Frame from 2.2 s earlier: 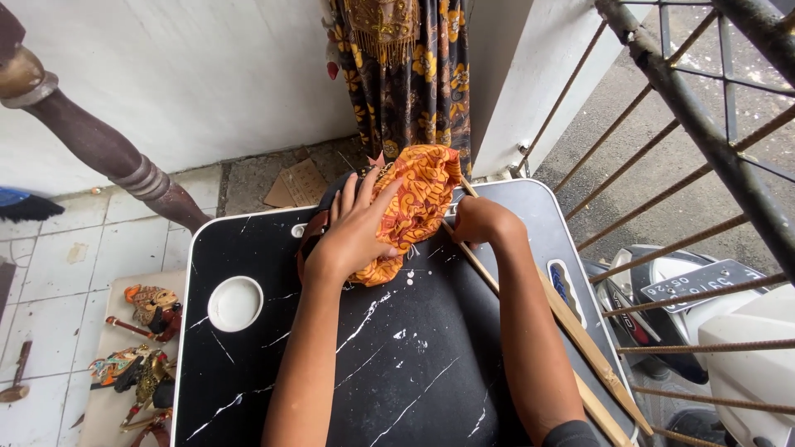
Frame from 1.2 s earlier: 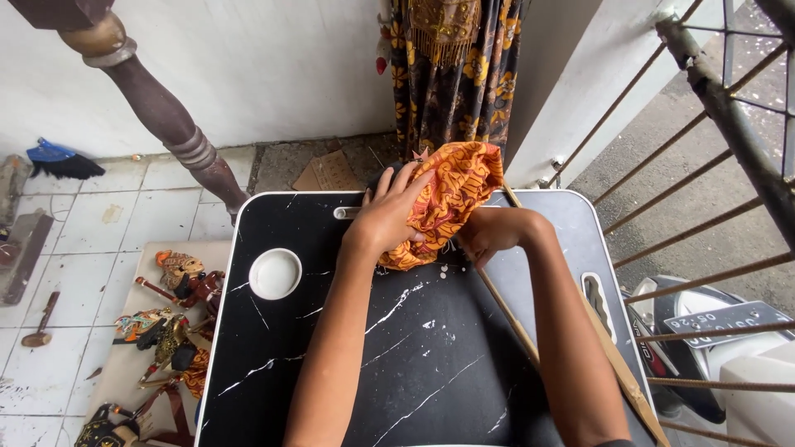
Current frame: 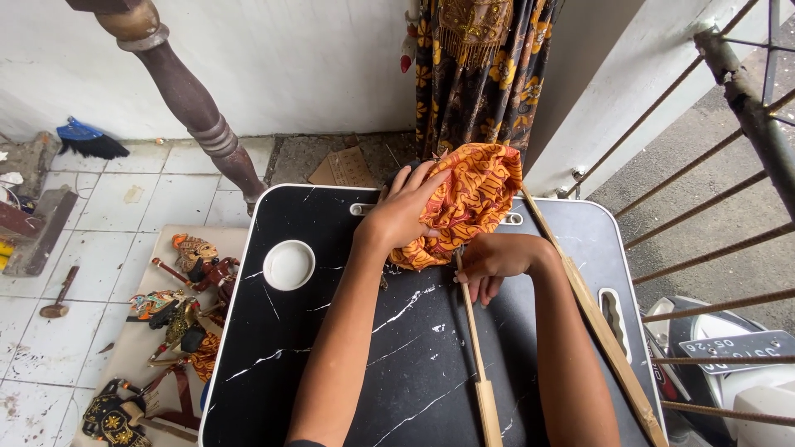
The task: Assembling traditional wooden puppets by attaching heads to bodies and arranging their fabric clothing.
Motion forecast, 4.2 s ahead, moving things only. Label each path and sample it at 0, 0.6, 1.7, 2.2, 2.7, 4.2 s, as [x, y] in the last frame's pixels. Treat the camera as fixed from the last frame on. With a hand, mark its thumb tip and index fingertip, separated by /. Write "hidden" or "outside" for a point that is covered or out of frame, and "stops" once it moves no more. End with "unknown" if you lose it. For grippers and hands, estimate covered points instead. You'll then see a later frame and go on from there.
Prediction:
puppet body with orange batik skirt: [462, 204] [463, 203] [464, 203] [462, 203] [462, 203] [433, 250]
wooden puppet rod: [483, 382] [480, 383] [494, 359] [488, 353] [481, 346] [443, 370]
left hand: [437, 238]/[447, 172] [438, 238]/[447, 172] [441, 235]/[446, 172] [438, 236]/[446, 173] [435, 237]/[446, 174] [448, 204]/[427, 209]
right hand: [463, 283]/[464, 292] [454, 277]/[457, 289] [456, 278]/[470, 289] [469, 288]/[477, 290] [463, 294]/[472, 296] [463, 224]/[462, 197]

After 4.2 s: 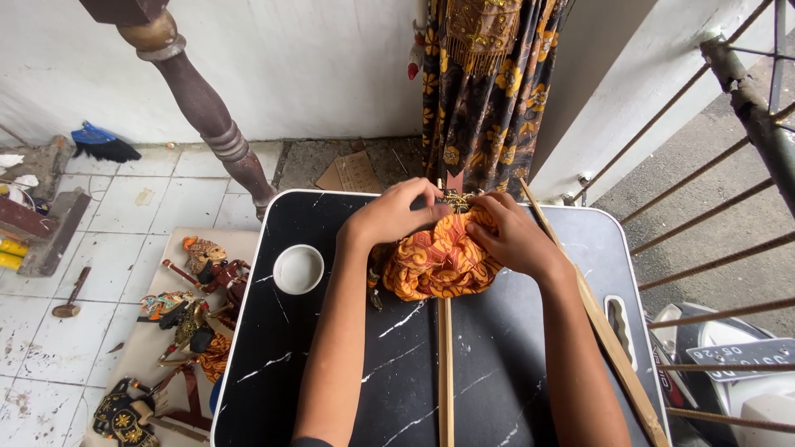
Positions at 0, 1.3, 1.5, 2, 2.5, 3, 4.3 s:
left hand: [453, 208]/[433, 213] [445, 189]/[446, 168] [452, 168]/[451, 152] [514, 134]/[506, 122] outside outside unknown
right hand: [467, 227]/[467, 201] [461, 201]/[464, 176] [474, 189]/[478, 168] [561, 154]/[570, 125] outside unknown

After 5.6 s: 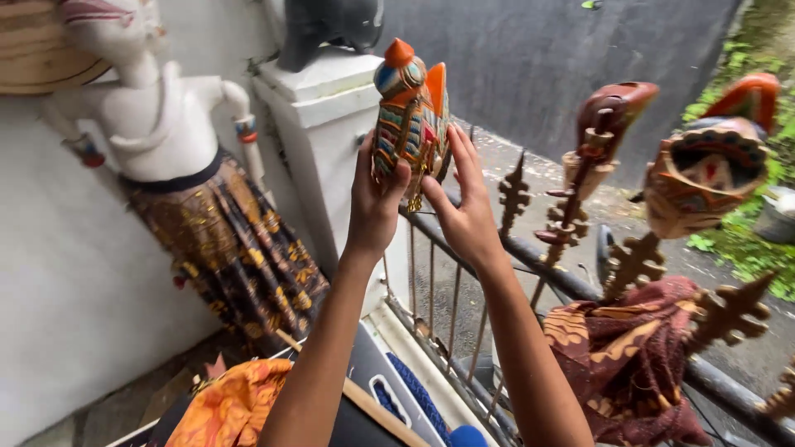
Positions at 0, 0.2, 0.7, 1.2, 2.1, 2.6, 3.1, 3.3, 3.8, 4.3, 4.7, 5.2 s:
puppet head with colorful crown: [407, 122] [342, 164] [175, 281] [144, 315] [149, 322] [160, 331] [162, 334] [159, 339] [158, 342] [165, 342] stops
left hand: [409, 156]/[381, 119] [349, 200]/[313, 159] [170, 338]/[131, 285] [136, 341]/[119, 314] [148, 344]/[132, 327] [154, 343]/[151, 339] [151, 341]/[156, 349] [153, 344]/[152, 357] [161, 343]/[152, 338] [171, 345]/[158, 335] [156, 339]/[158, 342] [156, 341]/[161, 341]
right hand: [421, 180]/[450, 126] [349, 228]/[379, 163] [190, 333]/[202, 268] [145, 342]/[163, 305] [146, 332]/[159, 312] [157, 346]/[178, 334] [150, 356]/[175, 321] [156, 351]/[178, 326] [160, 352]/[172, 330] [164, 333]/[173, 326] [168, 337]/[181, 333] [165, 336]/[186, 329]

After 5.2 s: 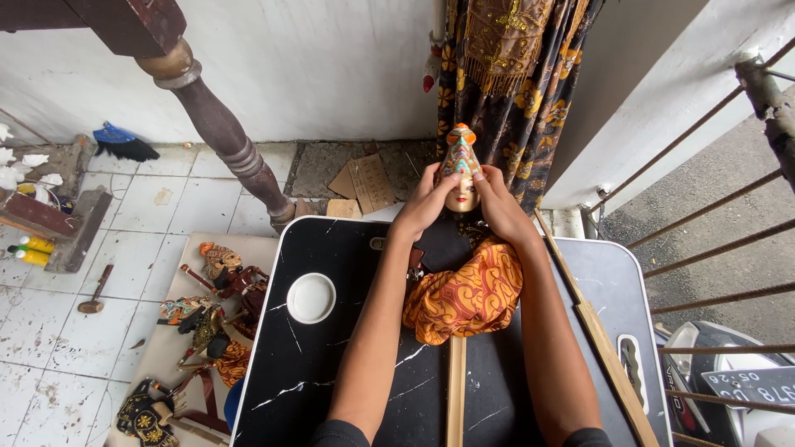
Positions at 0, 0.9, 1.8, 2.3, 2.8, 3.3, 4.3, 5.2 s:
puppet body with orange batik skirt: [462, 283] [462, 283] [462, 283] [462, 283] [462, 283] [462, 283] [450, 285] [427, 327]
wooden puppet rod: [456, 390] [456, 390] [456, 390] [456, 390] [456, 390] [456, 390] [452, 418] outside
puppet head with colorful crown: [461, 169] [461, 170] [463, 171] [461, 173] [458, 169] [460, 169] [446, 158] [427, 157]
left hand: [465, 171]/[449, 164] [458, 165]/[447, 166] [469, 174]/[449, 163] [455, 166]/[446, 172] [474, 179]/[440, 164] [468, 178]/[439, 162] [450, 170]/[427, 150] [438, 183]/[412, 144]
right hand: [473, 170]/[477, 166] [474, 170]/[474, 167] [477, 165]/[471, 170] [476, 171]/[475, 178] [472, 168]/[473, 166] [472, 188]/[485, 181] [451, 250]/[484, 217] [426, 301]/[490, 207]

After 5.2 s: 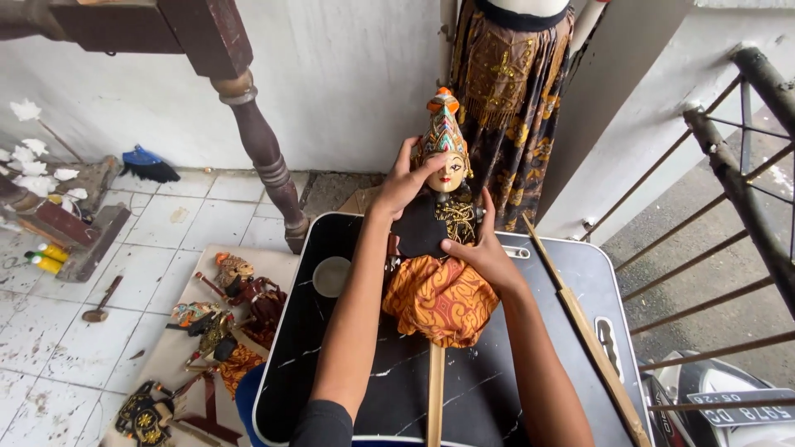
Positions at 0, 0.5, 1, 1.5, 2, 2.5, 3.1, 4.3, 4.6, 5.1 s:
puppet body with orange batik skirt: [439, 271] [427, 282] [420, 280] [425, 277] [433, 273] [436, 274] [425, 274] [433, 262] [442, 257] [449, 247]
wooden puppet rod: [436, 391] [429, 412] [427, 412] [430, 414] [440, 412] [440, 413] [434, 418] [441, 408] [447, 402] [455, 389]
puppet head with colorful crown: [443, 143] [436, 153] [420, 152] [435, 153] [445, 148] [445, 150] [433, 150] [430, 142] [437, 140] [448, 129]
left hand: [452, 156]/[431, 138] [451, 162]/[406, 134] [439, 165]/[408, 140] [461, 163]/[427, 142] [458, 161]/[433, 142] [466, 167]/[436, 143] [422, 186]/[400, 163] [423, 191]/[420, 193] [437, 186]/[428, 186] [447, 180]/[433, 178]
right hand: [440, 246]/[487, 184] [435, 256]/[480, 223] [435, 253]/[462, 246] [415, 249]/[421, 234] [438, 242]/[440, 231] [424, 241]/[439, 227] [395, 239]/[431, 240] [425, 237]/[437, 223] [425, 223]/[453, 202] [448, 216]/[472, 193]

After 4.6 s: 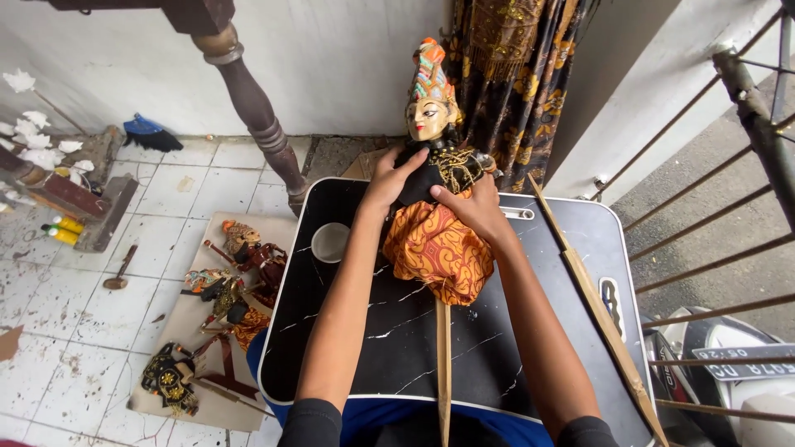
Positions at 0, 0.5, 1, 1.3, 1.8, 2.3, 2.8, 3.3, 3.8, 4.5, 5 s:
puppet body with orange batik skirt: [437, 221] [445, 210] [452, 205] [453, 203] [433, 216] [331, 239] [185, 286] [114, 333] [103, 330] [204, 323] [223, 327]
wooden puppet rod: [443, 365] [453, 352] [462, 342] [466, 341] [449, 368] [356, 390] [217, 438] [164, 430] [124, 391] [212, 373] [245, 362]
puppet head with colorful crown: [430, 94] [442, 81] [442, 86] [444, 67] [421, 60] [293, 69] [122, 124] [7, 228] [39, 258] [169, 277] [185, 289]
left hand: [430, 146]/[423, 146] [442, 138]/[428, 138] [443, 140]/[431, 140] [446, 129]/[433, 129] [422, 138]/[408, 131] [294, 165]/[281, 144] [100, 257]/[50, 212] [32, 324]/[11, 310] [58, 320]/[43, 313] [175, 318]/[170, 317] [201, 320]/[199, 322]
right hand: [417, 186]/[449, 163] [442, 178]/[469, 152] [450, 187]/[477, 153] [450, 179]/[476, 136] [441, 190]/[454, 181] [333, 209]/[345, 189] [240, 241]/[248, 224] [102, 315]/[101, 293] [71, 325]/[83, 303] [183, 329]/[199, 296] [212, 318]/[218, 298]

